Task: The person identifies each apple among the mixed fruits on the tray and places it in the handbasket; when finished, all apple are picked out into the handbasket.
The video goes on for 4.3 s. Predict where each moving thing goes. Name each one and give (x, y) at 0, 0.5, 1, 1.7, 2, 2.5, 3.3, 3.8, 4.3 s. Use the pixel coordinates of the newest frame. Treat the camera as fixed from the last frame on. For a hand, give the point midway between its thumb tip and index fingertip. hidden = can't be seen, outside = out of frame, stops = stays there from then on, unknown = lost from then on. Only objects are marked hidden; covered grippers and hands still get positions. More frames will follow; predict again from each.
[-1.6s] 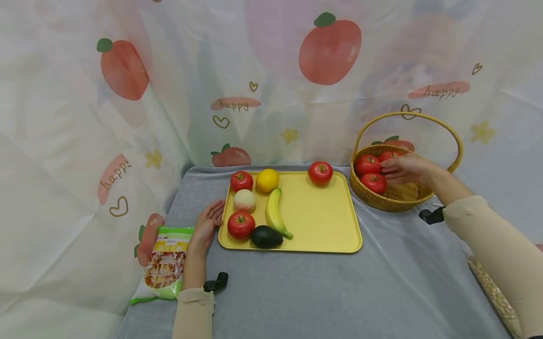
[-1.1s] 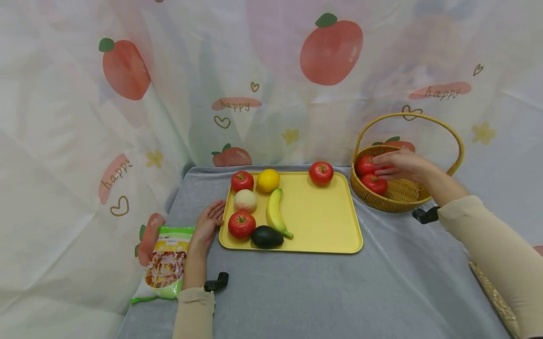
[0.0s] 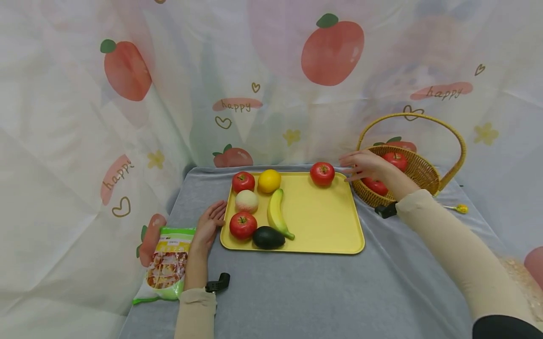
red apple: (322, 173) (322, 173) (322, 174) (321, 174) (321, 172) (325, 172) (339, 171) (351, 172) (363, 172)
right hand: (348, 160) (341, 163) (337, 166) (335, 167) (334, 165) (338, 164) (352, 162) (366, 162) (377, 163)

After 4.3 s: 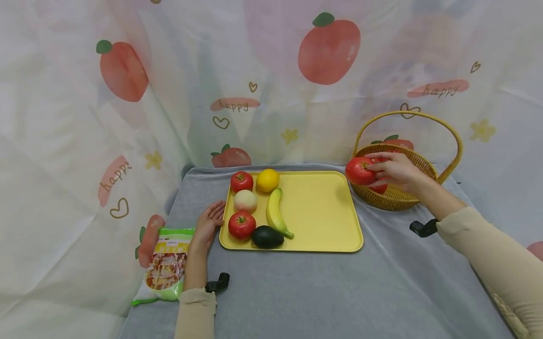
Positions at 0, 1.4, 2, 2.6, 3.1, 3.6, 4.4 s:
red apple: (361, 170) (398, 171) (405, 184) (399, 187) (386, 188) (378, 186) (379, 186)
right hand: (375, 162) (409, 161) (414, 174) (407, 178) (395, 181) (390, 179) (394, 173)

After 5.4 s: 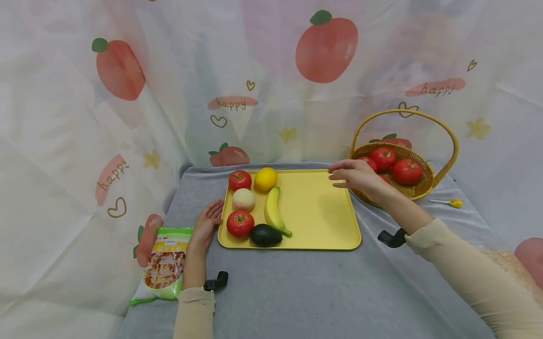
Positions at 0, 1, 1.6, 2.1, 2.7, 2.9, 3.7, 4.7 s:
right hand: (339, 171) (301, 190) (283, 200) (273, 204) (264, 203) (261, 206) (251, 212) (251, 213)

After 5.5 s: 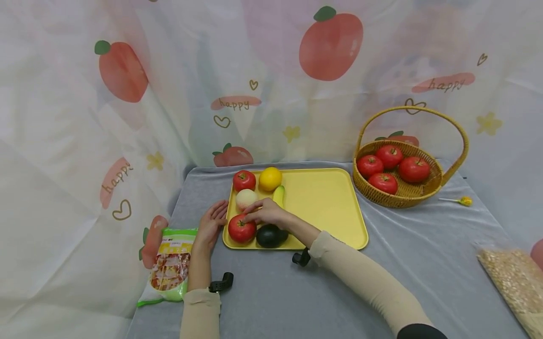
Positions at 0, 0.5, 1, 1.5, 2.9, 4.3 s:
red apple: (242, 229) (241, 225) (241, 220) (249, 214) (298, 186) (348, 170)
right hand: (254, 216) (254, 213) (255, 208) (264, 202) (314, 176) (364, 161)

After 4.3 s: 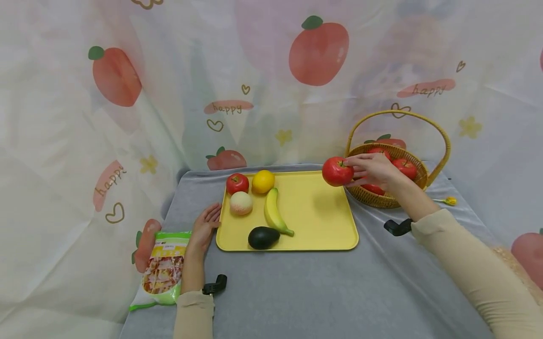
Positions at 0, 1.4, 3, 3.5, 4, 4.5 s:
red apple: (338, 171) (390, 170) (402, 184) stops
right hand: (353, 162) (405, 159) (412, 174) unknown

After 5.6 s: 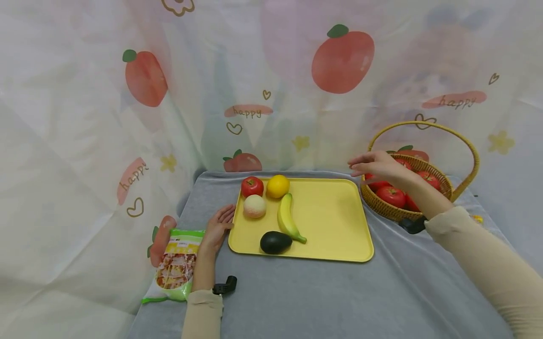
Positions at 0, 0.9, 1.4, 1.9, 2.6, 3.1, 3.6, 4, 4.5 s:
right hand: (359, 165) (320, 167) (308, 169) (297, 173) (284, 174) (275, 174) (267, 177) stops

